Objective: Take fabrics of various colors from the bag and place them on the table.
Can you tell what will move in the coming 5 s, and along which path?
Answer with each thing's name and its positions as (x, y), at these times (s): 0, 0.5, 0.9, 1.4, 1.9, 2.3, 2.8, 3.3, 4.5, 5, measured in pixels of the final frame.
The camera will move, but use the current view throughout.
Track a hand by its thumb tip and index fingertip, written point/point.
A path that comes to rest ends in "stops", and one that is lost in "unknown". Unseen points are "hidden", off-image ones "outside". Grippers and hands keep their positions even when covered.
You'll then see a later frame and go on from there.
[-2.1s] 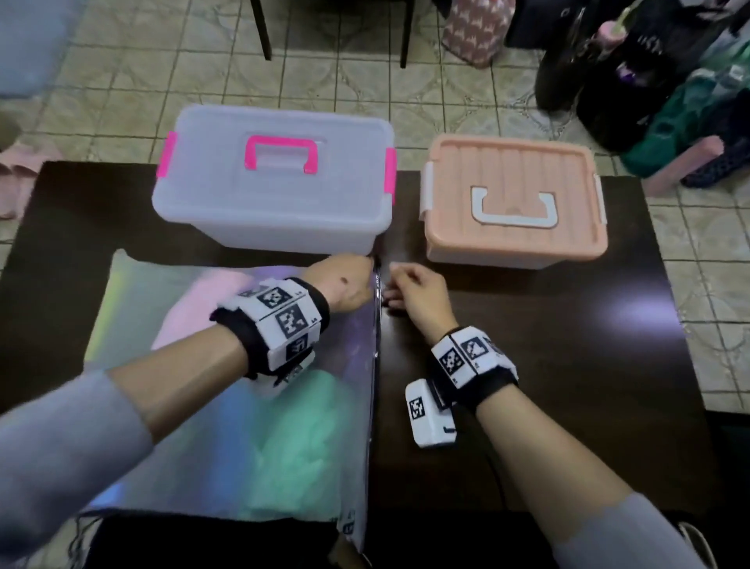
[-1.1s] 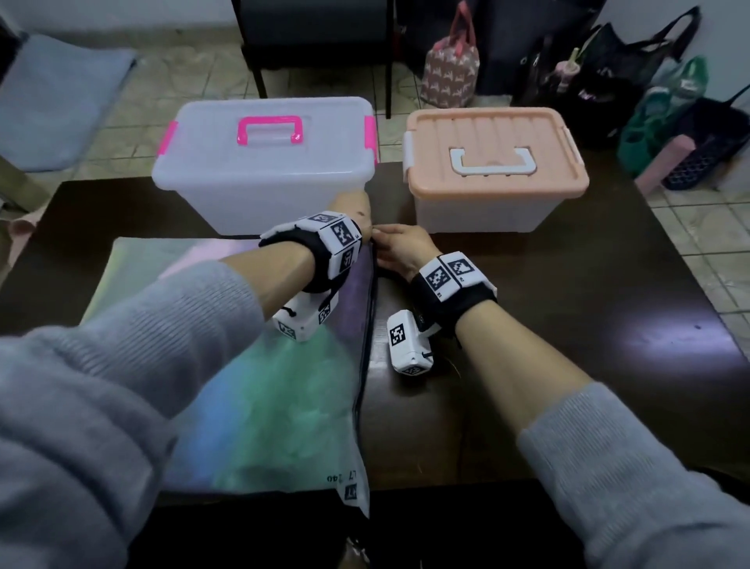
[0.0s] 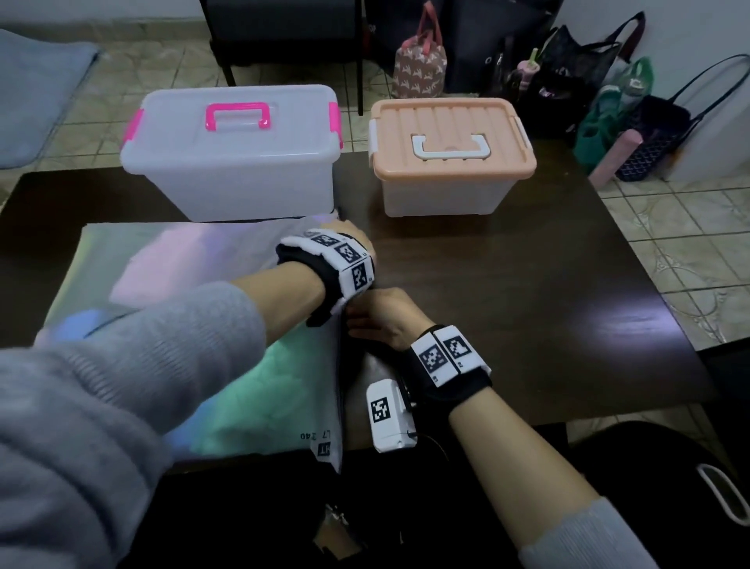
translucent zip bag: (205, 276) (180, 300) (165, 319) (189, 374) (270, 368) (308, 300) (284, 312) (280, 317) (299, 312) (293, 313)
purple fabric roll: hidden hidden hidden (318, 272) (318, 272) (318, 272) (430, 254) (434, 242) (542, 233) (559, 255)
right hand: (342, 300)/(343, 303) (342, 406)/(346, 407) (338, 434)/(346, 447) (343, 324)/(341, 328) (440, 317)/(434, 319) (483, 256)/(476, 267) (406, 221)/(418, 245) (401, 249)/(410, 262) (523, 246)/(564, 235) (454, 220)/(454, 239)

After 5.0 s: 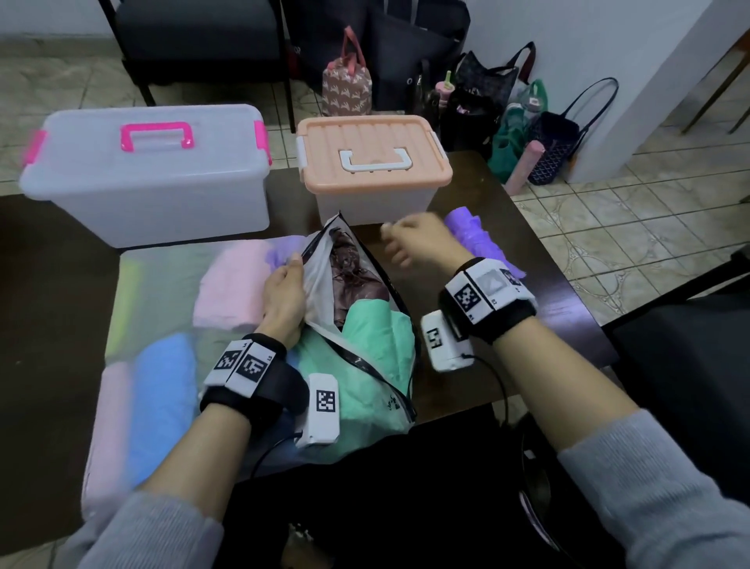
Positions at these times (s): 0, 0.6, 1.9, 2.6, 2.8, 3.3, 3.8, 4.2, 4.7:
translucent zip bag: (234, 331) (226, 333) (226, 337) (244, 332) (242, 331) (238, 339) (244, 354) (239, 366) (238, 370)
dark brown patterned fabric roll: (354, 276) (340, 272) (338, 259) (524, 223) (510, 231) (533, 257) stops
mint green fabric roll: (393, 346) (393, 346) (393, 346) (393, 346) (393, 346) (393, 346) (393, 346) (382, 335) (587, 269)
left hand: (296, 253)/(314, 263) (295, 256)/(319, 262) (289, 257)/(305, 267) (293, 254)/(307, 268) (292, 258)/(312, 275) (321, 267)/(332, 302) (301, 291)/(314, 297) (287, 305)/(304, 302) (280, 297)/(307, 309)
right hand: (384, 226)/(386, 244) (313, 269)/(312, 286) (345, 302)/(337, 263) (493, 244)/(531, 237) (498, 203)/(515, 234) (563, 190)/(547, 217) (418, 272)/(427, 302) (358, 311)/(372, 309) (613, 213)/(630, 223)

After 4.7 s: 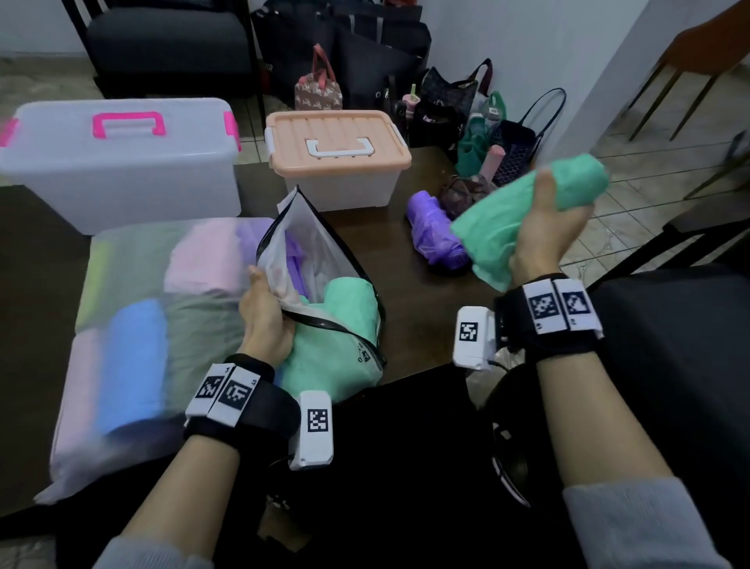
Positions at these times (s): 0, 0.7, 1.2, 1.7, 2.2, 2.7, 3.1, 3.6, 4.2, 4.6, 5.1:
translucent zip bag: (211, 332) (219, 330) (214, 331) (214, 327) (208, 326) (216, 325) (218, 325) (208, 325) (187, 320) stops
mint green fabric roll: (521, 217) (493, 277) (501, 279) (537, 288) stops
mint green fabric roll: (350, 323) (350, 323) (350, 323) (346, 311) (348, 283) (487, 257) (468, 283) (480, 286) stops
mint green fabric roll: hidden hidden hidden hidden (303, 353) (303, 353) (303, 353) (303, 353) (303, 353) (292, 342) (307, 297)
left hand: (251, 264)/(277, 273) (253, 266)/(278, 270) (256, 264)/(279, 261) (259, 266)/(287, 268) (257, 267)/(282, 269) (258, 268)/(287, 273) (255, 267)/(282, 279) (235, 261)/(263, 271) (263, 260)/(265, 284) (262, 267)/(272, 276) (258, 265)/(270, 273)
right hand: (541, 170)/(559, 182) (474, 279)/(512, 270) (479, 257)/(528, 231) (338, 300)/(369, 300) (330, 274)/(341, 267) (467, 241)/(491, 228) (453, 292)/(485, 267) (478, 307)/(486, 271) (299, 297)/(302, 291) (279, 304)/(304, 316) (301, 269)/(300, 277)

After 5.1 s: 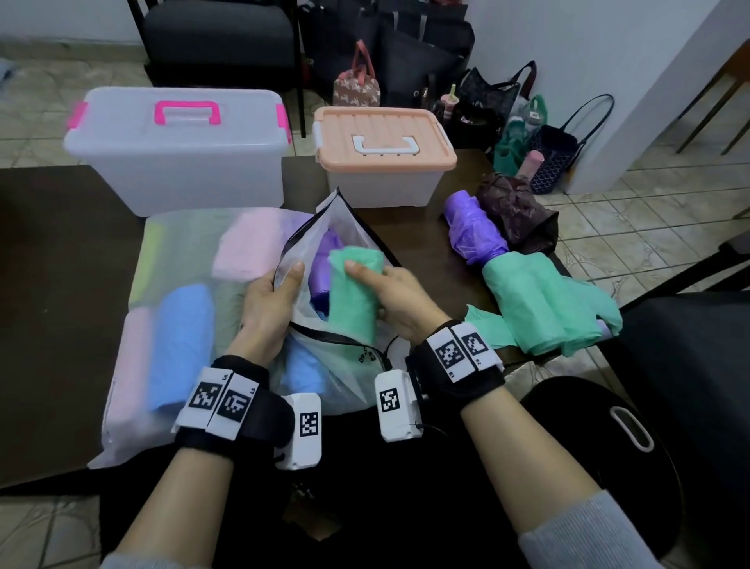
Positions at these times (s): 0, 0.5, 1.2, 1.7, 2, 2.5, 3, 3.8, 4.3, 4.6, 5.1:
translucent zip bag: (234, 309) (237, 314) (210, 307) (207, 312) (210, 311) (257, 320) (268, 319) (267, 317) (268, 318) (256, 305) (261, 301)
mint green fabric roll: (354, 293) (488, 260) (497, 309) stops
purple fabric roll: (323, 267) (323, 267) (323, 267) (315, 268) (326, 260) (419, 226) (438, 214) (438, 219) (445, 240) stops
left hand: (305, 257)/(313, 266) (298, 259)/(307, 263) (260, 239)/(262, 260) (259, 240)/(264, 264) (261, 241)/(268, 263) (258, 240)/(265, 265) (259, 241)/(266, 261) (260, 243)/(271, 258) (251, 228)/(261, 256) (150, 297)/(113, 312) (121, 329)/(101, 342)
right hand: (346, 265)/(344, 272) (466, 242)/(498, 239) (347, 237)/(343, 241) (300, 258)/(322, 265) (316, 243)/(323, 258) (420, 221)/(416, 227) (432, 239)/(456, 223) (429, 243)/(435, 216) (418, 331)/(431, 301) stops

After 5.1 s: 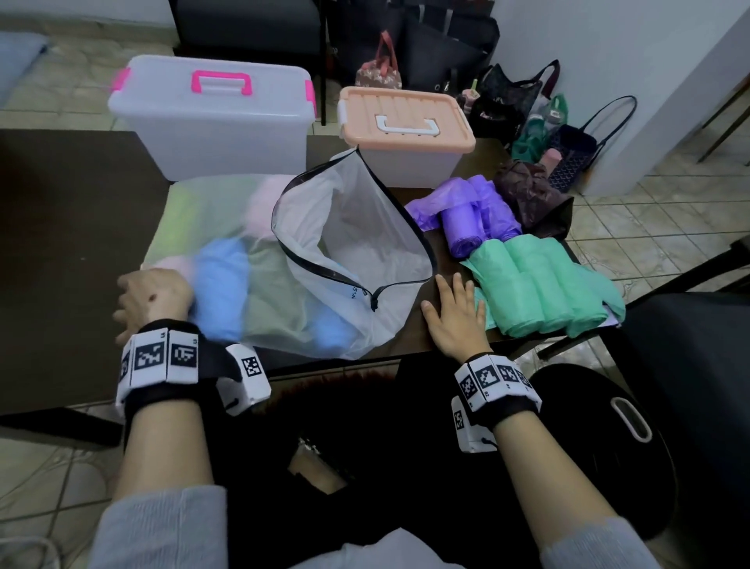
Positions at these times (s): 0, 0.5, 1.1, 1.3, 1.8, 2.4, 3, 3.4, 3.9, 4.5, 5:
translucent zip bag: (281, 264) (298, 262) (334, 216) (341, 213) (311, 231) (272, 271) (244, 280) (233, 283) stops
blue fabric roll: (333, 323) (333, 323) (333, 323) (333, 323) (333, 323) (333, 323) (333, 323) (333, 323) (370, 272) (465, 257) (463, 266)
left hand: (154, 275)/(134, 288) (193, 240)/(194, 254) (274, 90)/(278, 131) (268, 65)/(279, 105) (184, 85)/(210, 101) (158, 210)/(116, 217) (354, 223)/(363, 226) (293, 210)/(290, 242) (277, 222)/(280, 252) (291, 216)/(295, 247) (289, 217)/(299, 245)
right hand: (426, 301)/(440, 275) (426, 301)/(440, 274) (433, 307)/(441, 275) (438, 314)/(446, 276) (427, 301)/(440, 273) (428, 301)/(440, 275) (430, 292)/(433, 277) (389, 268)/(384, 269) (355, 266)/(353, 266) (447, 245)/(478, 231) (434, 263)/(480, 238)

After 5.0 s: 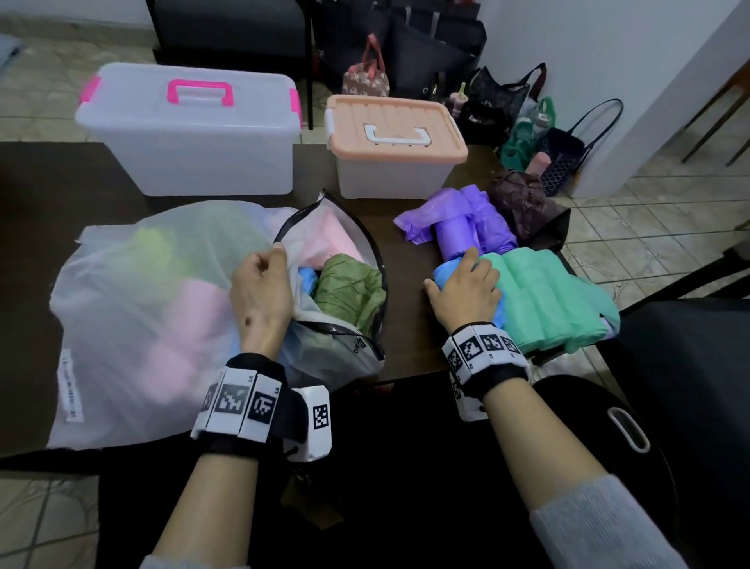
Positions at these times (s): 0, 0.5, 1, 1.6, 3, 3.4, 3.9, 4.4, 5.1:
translucent zip bag: (213, 314) (216, 316) (212, 310) (208, 315) (194, 308) (198, 308) (198, 304) (198, 309) (192, 304)
blue fabric roll: (459, 285) (477, 289) stops
olive green fabric roll: (349, 292) (339, 291) (411, 229) (425, 282) (429, 307) stops
light pink fabric roll: (328, 239) (328, 239) (328, 239) (328, 239) (335, 237) (419, 197) (405, 211) (404, 225) (416, 223)
left hand: (274, 239)/(286, 268) (278, 242)/(288, 268) (283, 227)/(278, 260) (272, 237)/(282, 261) (225, 224)/(242, 221) (226, 224)/(245, 222) (229, 226)/(245, 222) (231, 229)/(245, 225) (233, 232)/(248, 230)
right hand: (429, 279)/(475, 252) (323, 261)/(339, 292) (402, 214)/(404, 216) (401, 314)/(434, 283) (321, 232)/(325, 243) (414, 204)/(446, 194) (403, 212)/(429, 195) (404, 216)/(427, 200) (284, 251)/(300, 264)

